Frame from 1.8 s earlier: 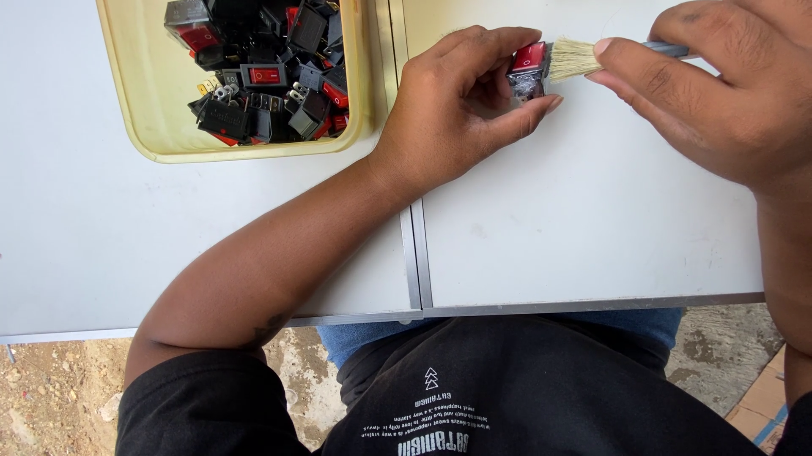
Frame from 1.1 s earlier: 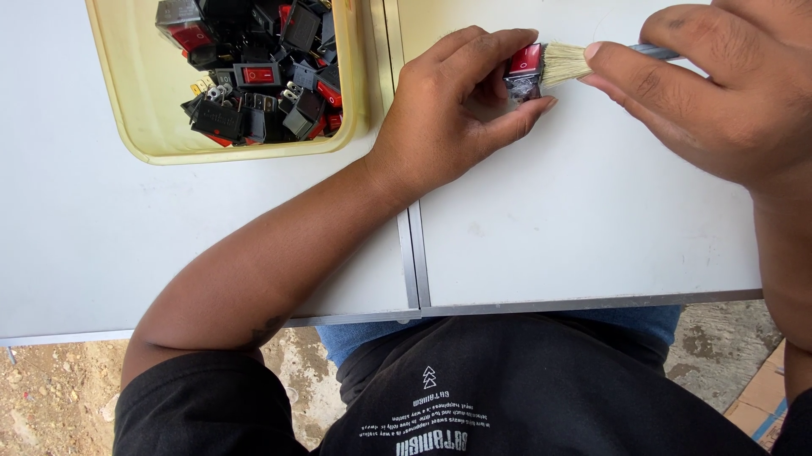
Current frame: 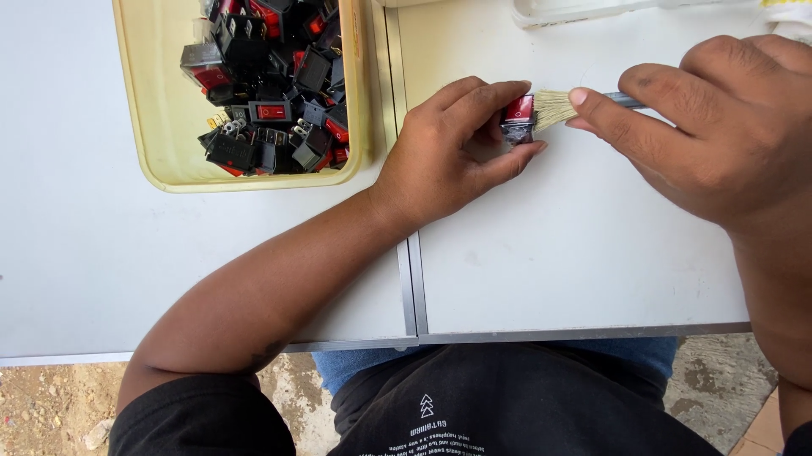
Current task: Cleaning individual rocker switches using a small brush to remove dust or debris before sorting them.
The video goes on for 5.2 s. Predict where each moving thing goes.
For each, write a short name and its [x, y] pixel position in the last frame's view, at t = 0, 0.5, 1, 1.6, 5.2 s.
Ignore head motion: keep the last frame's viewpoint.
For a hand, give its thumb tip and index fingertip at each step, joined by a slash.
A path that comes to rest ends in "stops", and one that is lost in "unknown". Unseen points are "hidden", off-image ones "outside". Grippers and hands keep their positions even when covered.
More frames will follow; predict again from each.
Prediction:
plastic-wrapped red and black rocker switch: [518, 119] [521, 113] [520, 114] [523, 115] [538, 125]
small wooden-handled brush: [596, 104] [626, 72] [608, 94] [617, 84] [602, 111]
left hand: [536, 147]/[526, 88] [539, 145]/[527, 83] [534, 144]/[526, 84] [542, 144]/[531, 85] [541, 149]/[536, 101]
right hand: [555, 105]/[583, 99] [579, 84]/[612, 54] [562, 109]/[594, 78] [574, 99]/[607, 56] [587, 130]/[594, 91]

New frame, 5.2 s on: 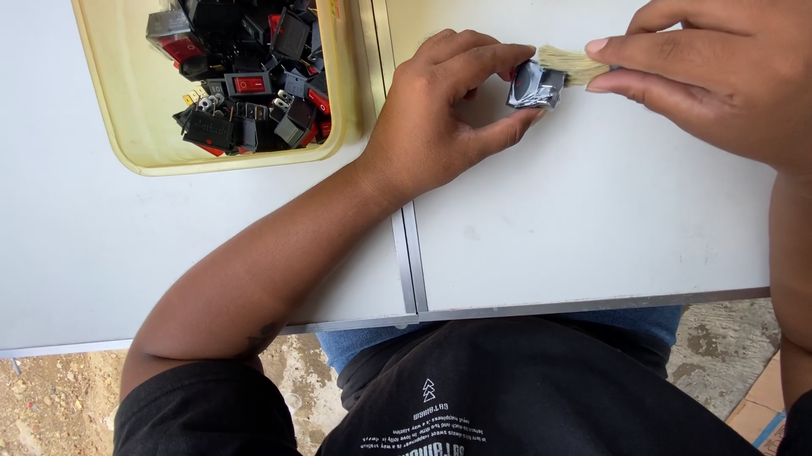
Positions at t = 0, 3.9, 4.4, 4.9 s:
plastic-wrapped red and black rocker switch: [535, 86] [514, 71] [528, 71] [532, 88]
left hand: [539, 113]/[532, 58] [549, 99]/[465, 89] [545, 103]/[496, 74] [550, 118]/[504, 92]

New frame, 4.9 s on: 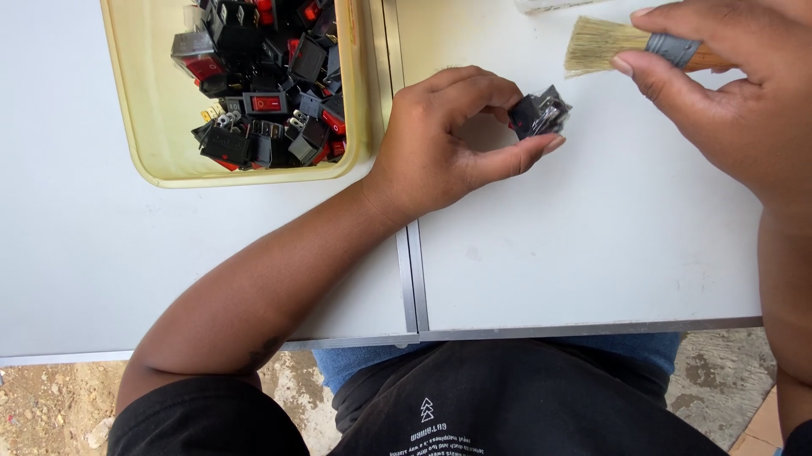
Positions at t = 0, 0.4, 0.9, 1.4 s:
plastic-wrapped red and black rocker switch: [539, 114] [548, 103] [555, 117] [538, 74]
small wooden-handled brush: hidden [645, 55] [627, 78] [670, 57]
left hand: [556, 142]/[512, 117] [553, 139]/[530, 93] [553, 148]/[556, 83] [532, 102]/[541, 38]

